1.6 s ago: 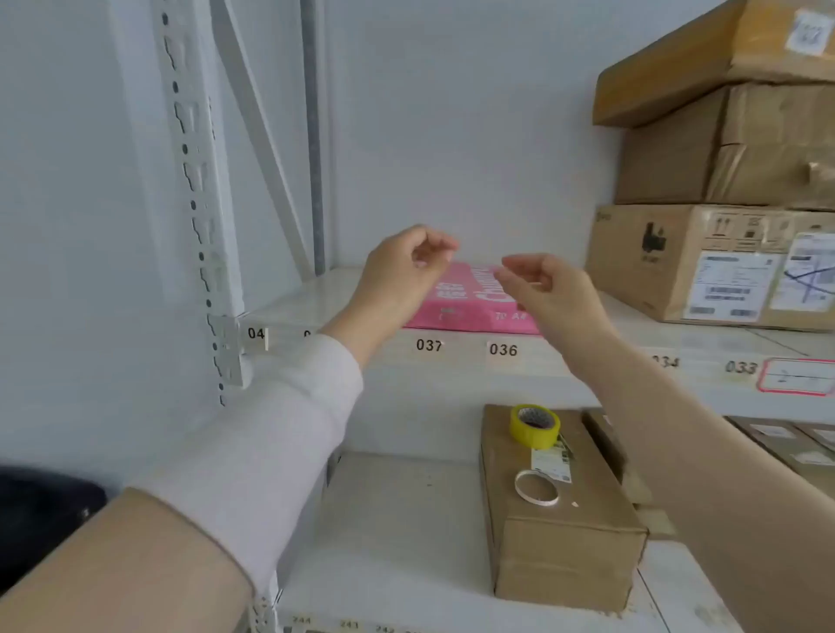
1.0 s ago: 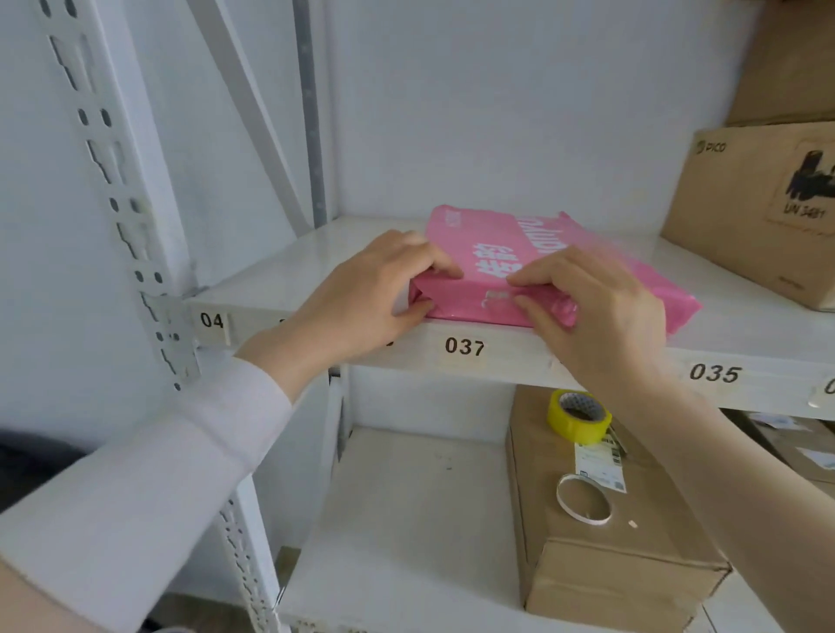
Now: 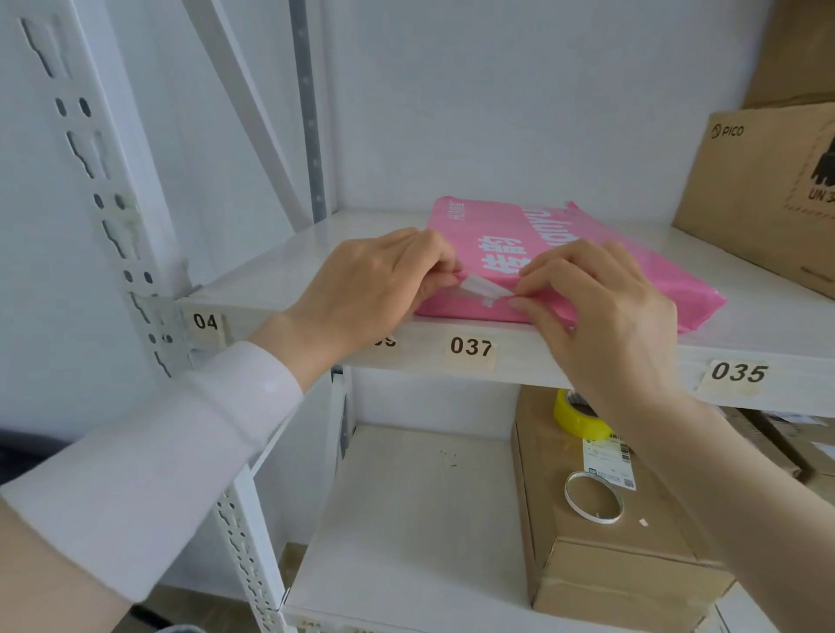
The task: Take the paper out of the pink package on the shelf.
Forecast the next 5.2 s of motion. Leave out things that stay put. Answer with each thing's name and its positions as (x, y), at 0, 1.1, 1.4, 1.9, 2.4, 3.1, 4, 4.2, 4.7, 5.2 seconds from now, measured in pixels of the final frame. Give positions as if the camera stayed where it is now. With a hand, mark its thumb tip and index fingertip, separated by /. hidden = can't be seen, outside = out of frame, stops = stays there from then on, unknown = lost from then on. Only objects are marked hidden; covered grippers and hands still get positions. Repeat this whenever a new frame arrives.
pink paper package: (538, 258) (540, 255) (549, 257) (549, 255) (553, 254) (558, 256) (585, 261) (586, 259) (556, 244) (595, 259)
left hand: (461, 260)/(443, 263) (521, 284)/(501, 281) (525, 283)/(500, 276) (521, 272)/(501, 265) (528, 274)/(510, 272) (534, 274)/(513, 273) (572, 271)/(556, 273) (577, 281)/(557, 275) (667, 307)/(646, 249) (554, 289)/(535, 274)
right hand: (511, 281)/(523, 291) (547, 296)/(552, 297) (548, 295)/(553, 296) (559, 294)/(560, 289) (534, 279)/(552, 285) (564, 299)/(586, 297) (647, 277)/(641, 275) (644, 276)/(642, 272) (660, 272)/(668, 267) (654, 280)/(649, 258)

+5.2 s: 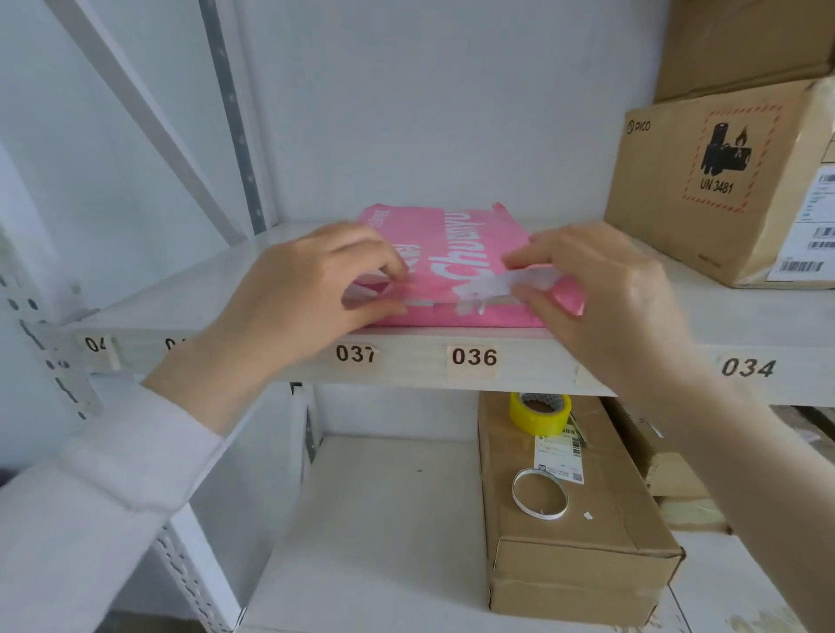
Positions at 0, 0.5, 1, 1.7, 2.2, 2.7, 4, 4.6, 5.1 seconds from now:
pink paper package: (450, 261) (434, 253) (413, 261) (425, 256) (421, 256) (428, 253) (432, 257) (439, 253) (453, 248)
left hand: (413, 293)/(406, 278) (403, 269)/(379, 260) (317, 276)/(306, 288) (322, 294)/(310, 299) (281, 291)/(298, 276) (468, 303)/(499, 288) (525, 373)/(528, 353) (352, 331)/(375, 296) (372, 272)/(373, 277)
right hand: (517, 277)/(513, 257) (447, 257)/(452, 260) (452, 250)/(430, 248) (397, 284)/(420, 285) (404, 285)/(417, 283) (538, 280)/(547, 285) (559, 324)/(552, 313) (503, 336)/(511, 352) (507, 281)/(509, 289)

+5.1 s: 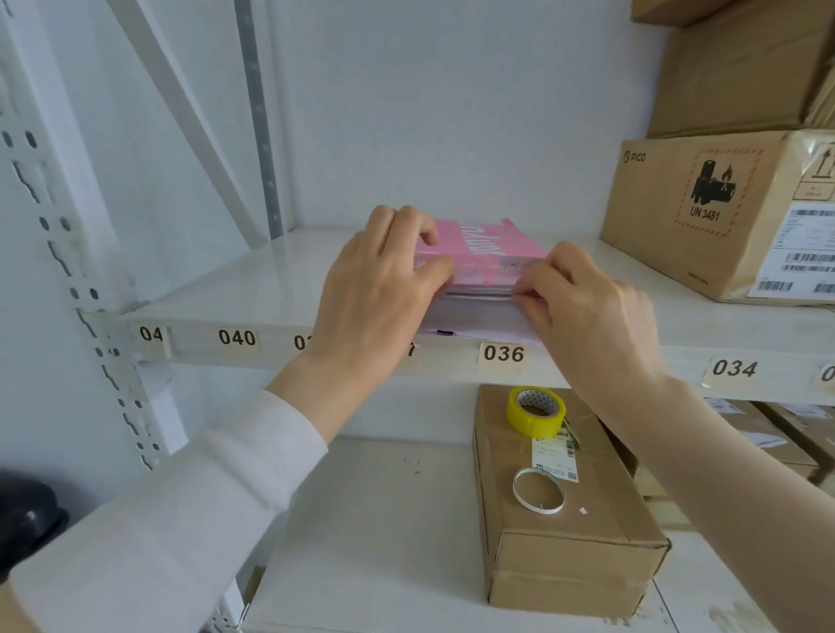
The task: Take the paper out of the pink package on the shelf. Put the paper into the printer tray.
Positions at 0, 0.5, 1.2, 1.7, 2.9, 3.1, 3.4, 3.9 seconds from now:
white paper sheets: hidden (478, 282) (479, 322) (473, 326) outside outside outside hidden
left hand: (417, 276)/(420, 280) (436, 275)/(434, 280) (365, 316)/(355, 335) (385, 322)/(408, 326) outside outside outside unknown
right hand: (534, 288)/(536, 295) (537, 282)/(534, 297) (599, 312)/(604, 324) (569, 337)/(541, 346) outside outside outside unknown

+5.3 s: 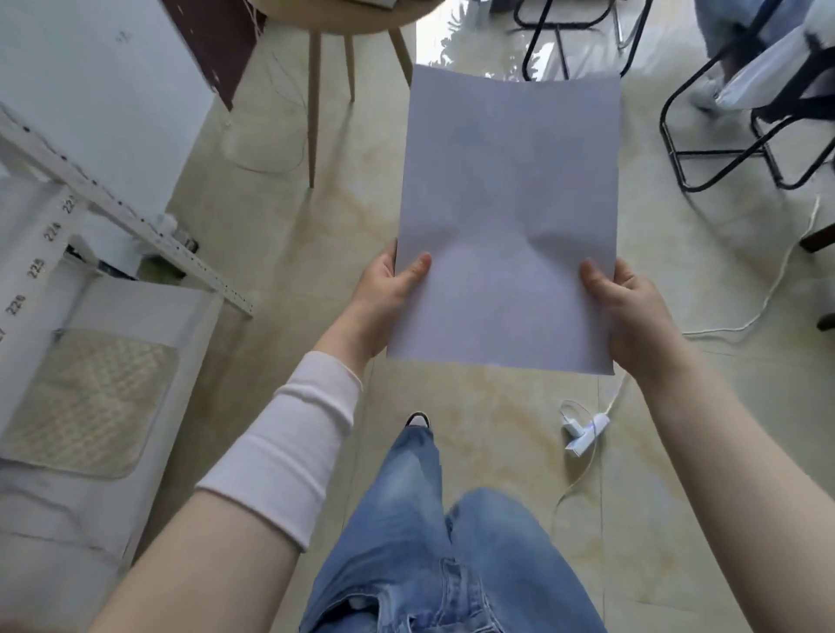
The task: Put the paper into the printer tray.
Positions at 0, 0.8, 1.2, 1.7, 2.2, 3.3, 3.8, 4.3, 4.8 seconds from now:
white paper sheets: (509, 222) outside outside outside outside outside outside outside outside
left hand: (427, 256)/(433, 237) outside outside outside outside outside outside outside outside
right hand: (582, 261)/(572, 251) outside/(629, 3) outside outside outside outside outside outside outside

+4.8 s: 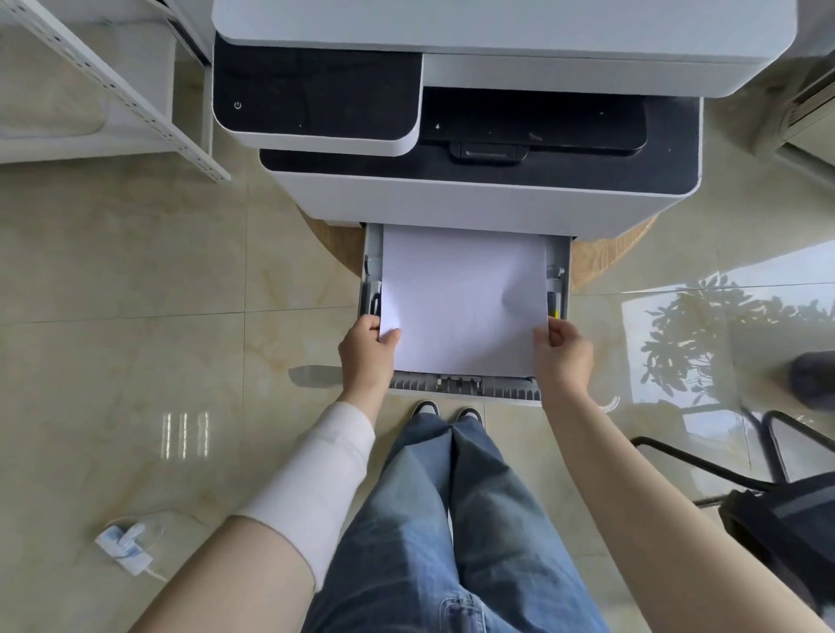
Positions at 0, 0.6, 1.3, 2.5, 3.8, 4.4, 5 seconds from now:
left hand: (392, 329)/(384, 330) (394, 329)/(382, 309) (399, 330)/(380, 308) (410, 350)/(318, 368) (446, 343)/(390, 283) (443, 312)/(419, 266) (376, 308)/(371, 299)
right hand: (544, 329)/(539, 321) (531, 343)/(541, 337) (529, 345)/(541, 335) (448, 376)/(473, 391) (496, 331)/(577, 293) (480, 319)/(508, 273) (549, 318)/(559, 324)

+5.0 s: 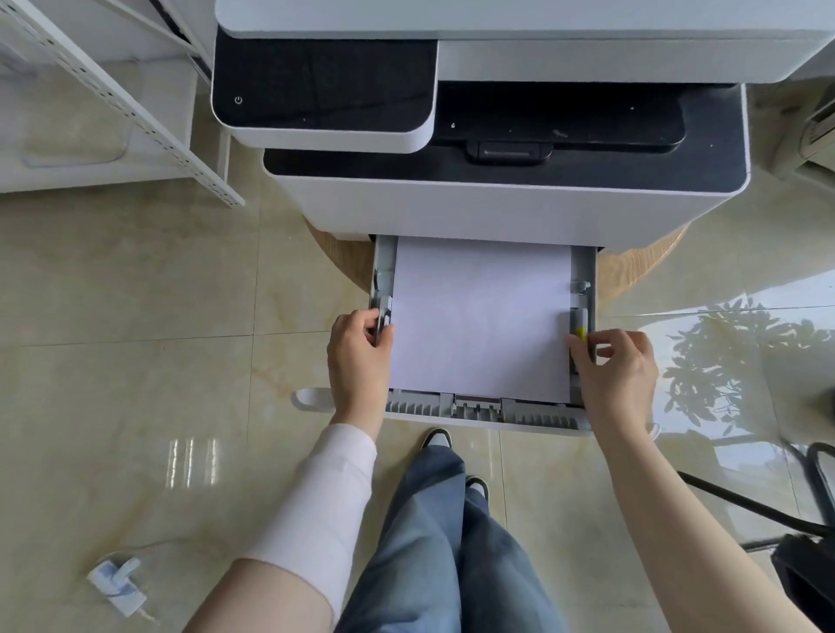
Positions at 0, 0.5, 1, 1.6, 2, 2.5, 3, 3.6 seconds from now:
white paper sheets: (481, 316) (481, 316) (481, 316) (481, 316) (481, 316) (483, 287) hidden hidden
gray printer paper tray: (480, 337) (480, 337) (480, 337) (480, 337) (480, 337) (482, 309) (479, 254) (483, 252)
left hand: (385, 325)/(380, 316) (386, 324)/(386, 319) (391, 327)/(386, 318) (391, 329)/(381, 310) (383, 417)/(352, 386) (386, 350)/(356, 329) (388, 246)/(277, 200) (386, 234)/(320, 196)
right hand: (575, 336)/(586, 342) (574, 333)/(579, 338) (573, 336)/(578, 336) (573, 336)/(578, 336) (564, 433)/(604, 392) (572, 373)/(611, 324) (568, 266)/(632, 217) (573, 251)/(641, 224)

